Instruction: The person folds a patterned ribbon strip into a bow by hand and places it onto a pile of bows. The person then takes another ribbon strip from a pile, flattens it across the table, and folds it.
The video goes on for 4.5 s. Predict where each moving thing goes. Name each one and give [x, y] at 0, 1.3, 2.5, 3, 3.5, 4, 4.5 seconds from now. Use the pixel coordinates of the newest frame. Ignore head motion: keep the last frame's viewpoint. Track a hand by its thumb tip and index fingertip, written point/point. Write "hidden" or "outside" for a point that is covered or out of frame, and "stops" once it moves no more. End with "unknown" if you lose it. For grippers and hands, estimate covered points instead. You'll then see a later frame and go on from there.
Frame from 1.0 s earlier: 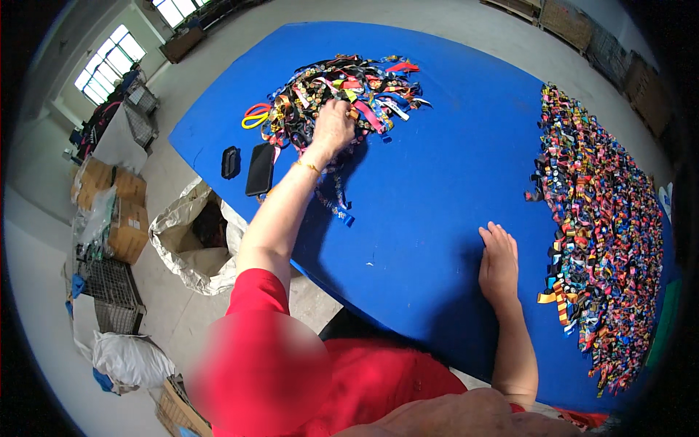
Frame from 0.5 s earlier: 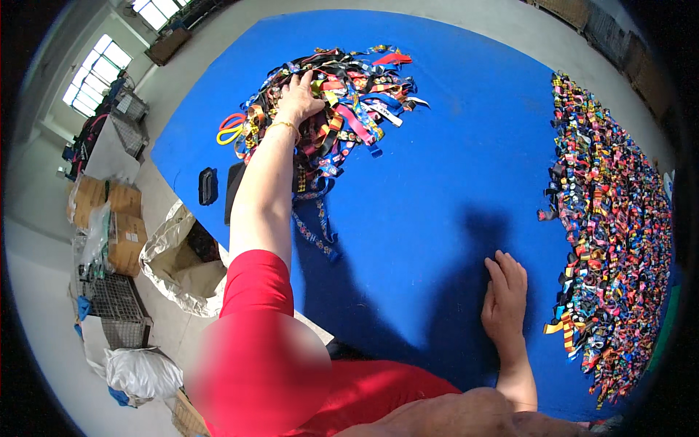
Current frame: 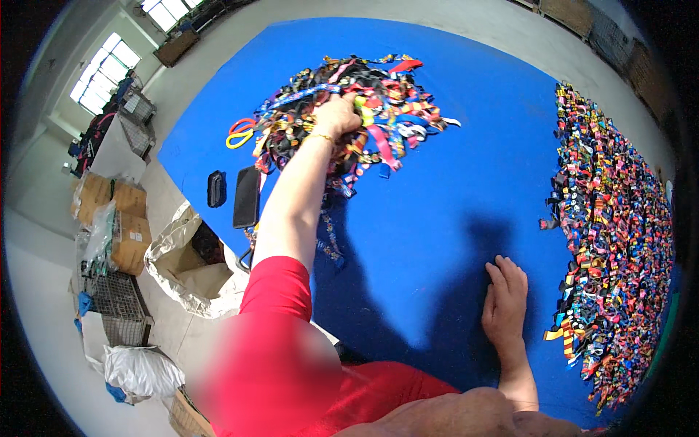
pink and white patterned ribbon strip: [381, 143] [434, 196] [434, 196] [429, 223] [424, 250] [462, 258] [438, 256]
pile of loose multicolored ribbon strips: [339, 118] [353, 142] [361, 135] [356, 146] stops
left hand: [354, 119]/[353, 98] [390, 162]/[383, 144] [402, 169]/[417, 149] [428, 181]/[423, 176] [470, 285]/[464, 281] [411, 246]/[404, 248] [356, 231]/[350, 227]
right hand: [495, 287]/[492, 267] [489, 280]/[490, 260] [483, 277]/[485, 257] [480, 279]/[481, 258] [473, 295]/[485, 266] [515, 265]/[515, 270] [515, 267]/[521, 270]

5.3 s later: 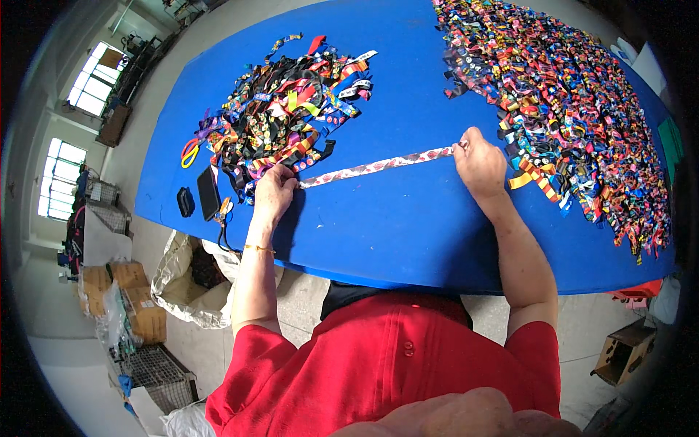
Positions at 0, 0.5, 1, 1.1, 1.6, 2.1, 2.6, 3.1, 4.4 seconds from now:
pink and white patterned ribbon strip: [378, 166] [379, 164] [366, 169] [363, 169] [365, 169] [365, 168] [366, 170] [380, 166] [412, 156]
left hand: [293, 182]/[290, 177] [283, 181]/[286, 176] [347, 198]/[337, 176] [374, 205]/[355, 174] [370, 201]/[347, 172] [326, 196]/[304, 177] [321, 197]/[298, 179] [343, 185]/[338, 175] [400, 158]/[406, 149]
right hand: [456, 146]/[466, 142] [466, 141]/[476, 138] [464, 136]/[474, 114] [454, 140]/[456, 122] [445, 158]/[445, 146] [445, 157]/[445, 146] [444, 158]/[444, 147] [445, 158]/[446, 148] [413, 169]/[414, 157]

